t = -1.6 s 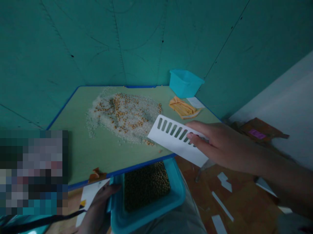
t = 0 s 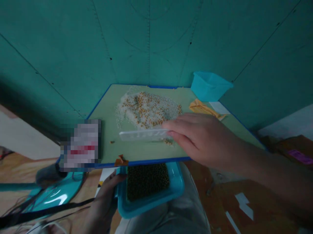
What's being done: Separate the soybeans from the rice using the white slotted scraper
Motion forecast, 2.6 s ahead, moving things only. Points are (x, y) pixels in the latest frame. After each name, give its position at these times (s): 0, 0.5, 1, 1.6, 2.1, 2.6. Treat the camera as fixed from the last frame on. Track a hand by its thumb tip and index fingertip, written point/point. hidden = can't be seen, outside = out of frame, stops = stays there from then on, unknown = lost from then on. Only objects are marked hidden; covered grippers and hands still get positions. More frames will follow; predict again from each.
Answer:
white slotted scraper: (146, 135) (101, 114) (119, 111) (130, 112) (135, 113) (157, 136)
blue plastic tub of soybeans: (149, 191) (137, 194) (137, 194) (137, 193) (138, 194) (147, 192)
right hand: (171, 132)/(159, 131) (118, 104)/(114, 108) (128, 100)/(125, 103) (139, 100)/(136, 103) (150, 104)/(145, 105) (176, 129)/(170, 127)

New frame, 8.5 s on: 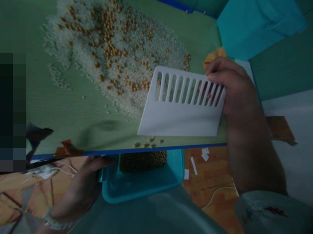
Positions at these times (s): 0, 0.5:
right hand: (210, 78)/(210, 75) (201, 80)/(202, 79)

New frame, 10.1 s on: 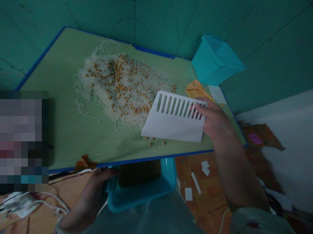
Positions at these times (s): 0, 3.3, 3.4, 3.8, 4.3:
white slotted scraper: (176, 118) (188, 121) (186, 123) (180, 124) (175, 128)
left hand: (121, 170)/(118, 162) (119, 165)/(117, 153) (118, 169)/(115, 159) stops
right hand: (194, 104)/(195, 100) (210, 115)/(215, 112) (208, 115)/(212, 112) (202, 115)/(203, 112) (196, 117)/(197, 112)

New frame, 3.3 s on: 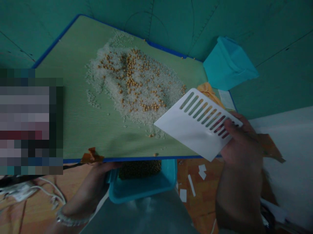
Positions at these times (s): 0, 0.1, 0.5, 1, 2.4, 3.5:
white slotted scraper: (198, 124) (195, 125) (189, 126) (184, 129) (185, 176) (179, 167)
blue plastic tub of soybeans: (142, 179) (142, 179) (141, 179) (142, 179) hidden (149, 214)
right hand: (223, 119)/(228, 116) (221, 119)/(225, 117) (214, 119)/(216, 116) (209, 120)/(210, 115) (245, 199)/(235, 203) (194, 176)/(202, 175)

